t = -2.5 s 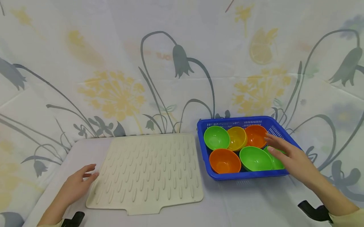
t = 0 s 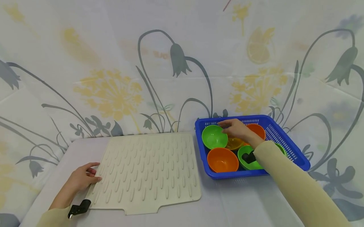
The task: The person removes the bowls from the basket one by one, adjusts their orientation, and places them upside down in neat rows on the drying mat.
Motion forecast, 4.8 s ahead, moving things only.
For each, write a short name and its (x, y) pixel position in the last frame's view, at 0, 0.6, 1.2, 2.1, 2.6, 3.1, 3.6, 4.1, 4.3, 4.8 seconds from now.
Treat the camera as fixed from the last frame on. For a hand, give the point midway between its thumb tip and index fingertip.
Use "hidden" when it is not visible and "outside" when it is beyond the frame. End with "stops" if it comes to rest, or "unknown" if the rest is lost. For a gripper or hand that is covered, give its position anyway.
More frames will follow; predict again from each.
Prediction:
green plastic bowl: (214, 137) (215, 137) (216, 134) (219, 133) (214, 142) (207, 152) (200, 161) (192, 165) (191, 167) (188, 165)
left hand: (103, 170) (103, 170) (102, 170) (103, 170) (103, 166) (130, 156) (167, 163) (182, 162) (183, 163) (180, 163)
right hand: (221, 128) (224, 130) (226, 124) (230, 126) (224, 134) (218, 142) (209, 148) (203, 152) stops

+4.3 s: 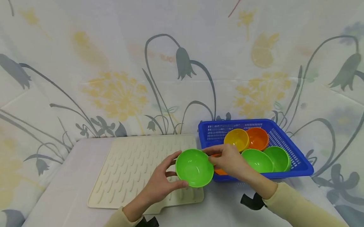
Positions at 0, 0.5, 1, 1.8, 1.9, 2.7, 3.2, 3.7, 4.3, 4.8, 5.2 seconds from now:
green plastic bowl: (195, 168) (192, 166) (188, 165) (184, 163) (185, 163) (184, 163) (185, 165) (180, 165) (170, 163) (152, 153) (141, 148)
left hand: (187, 165) (183, 164) (180, 165) (179, 169) (180, 170) (177, 161) (179, 164) (175, 164) (167, 160) (152, 153) (139, 148)
right hand: (206, 155) (206, 154) (206, 156) (199, 158) (198, 158) (199, 160) (198, 161) (192, 162) (180, 161) (164, 152) (152, 146)

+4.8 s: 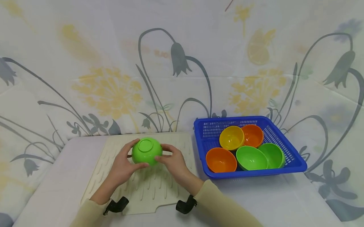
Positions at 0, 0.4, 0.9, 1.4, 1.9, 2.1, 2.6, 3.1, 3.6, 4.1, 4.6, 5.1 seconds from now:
green plastic bowl: (147, 152) (135, 146) (123, 143) (120, 142) stops
left hand: (146, 151) (134, 146) (122, 143) (119, 142) stops
right hand: (160, 150) (147, 145) (135, 145) (135, 144) (139, 137) (144, 131) (171, 118) (206, 122) (213, 145) (216, 149) (218, 147) (220, 140)

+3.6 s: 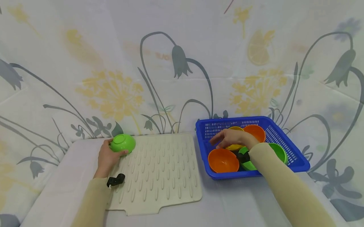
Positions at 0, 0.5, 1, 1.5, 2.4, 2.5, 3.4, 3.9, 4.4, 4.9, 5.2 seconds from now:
orange plastic bowl: (224, 161) (223, 161) (222, 160) (220, 153) (213, 146) (212, 146) (192, 163) (190, 172) (187, 173) (185, 173) (184, 173)
right hand: (215, 145) (218, 149) (220, 147) (222, 141) (220, 133) (220, 133) (203, 146) (199, 155) (199, 157) stops

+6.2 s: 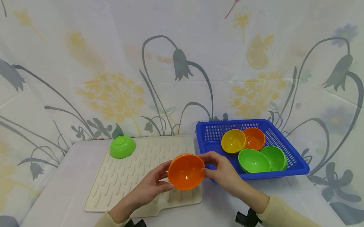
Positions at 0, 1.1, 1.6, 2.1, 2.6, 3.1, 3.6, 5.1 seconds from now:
orange plastic bowl: (187, 172) (181, 169) (182, 171) (180, 175) (177, 176) (171, 171) (163, 160) (152, 147)
left hand: (177, 171) (173, 172) (175, 176) (173, 173) (172, 174) (167, 169) (161, 160) (150, 144)
right hand: (200, 163) (196, 164) (194, 165) (192, 167) (189, 168) (181, 167) (173, 157) (162, 146)

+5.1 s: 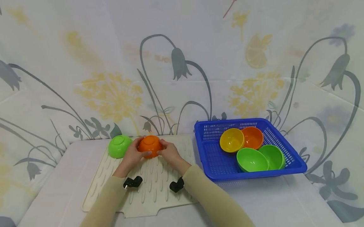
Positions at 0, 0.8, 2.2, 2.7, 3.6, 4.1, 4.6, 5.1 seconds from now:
yellow plastic bowl: (232, 140) (232, 140) (232, 140) (232, 140) (232, 137) (228, 135) (220, 139) (212, 148)
right hand: (160, 145) (159, 141) (227, 121) (240, 130) (241, 130) (238, 128) (230, 131) (222, 139)

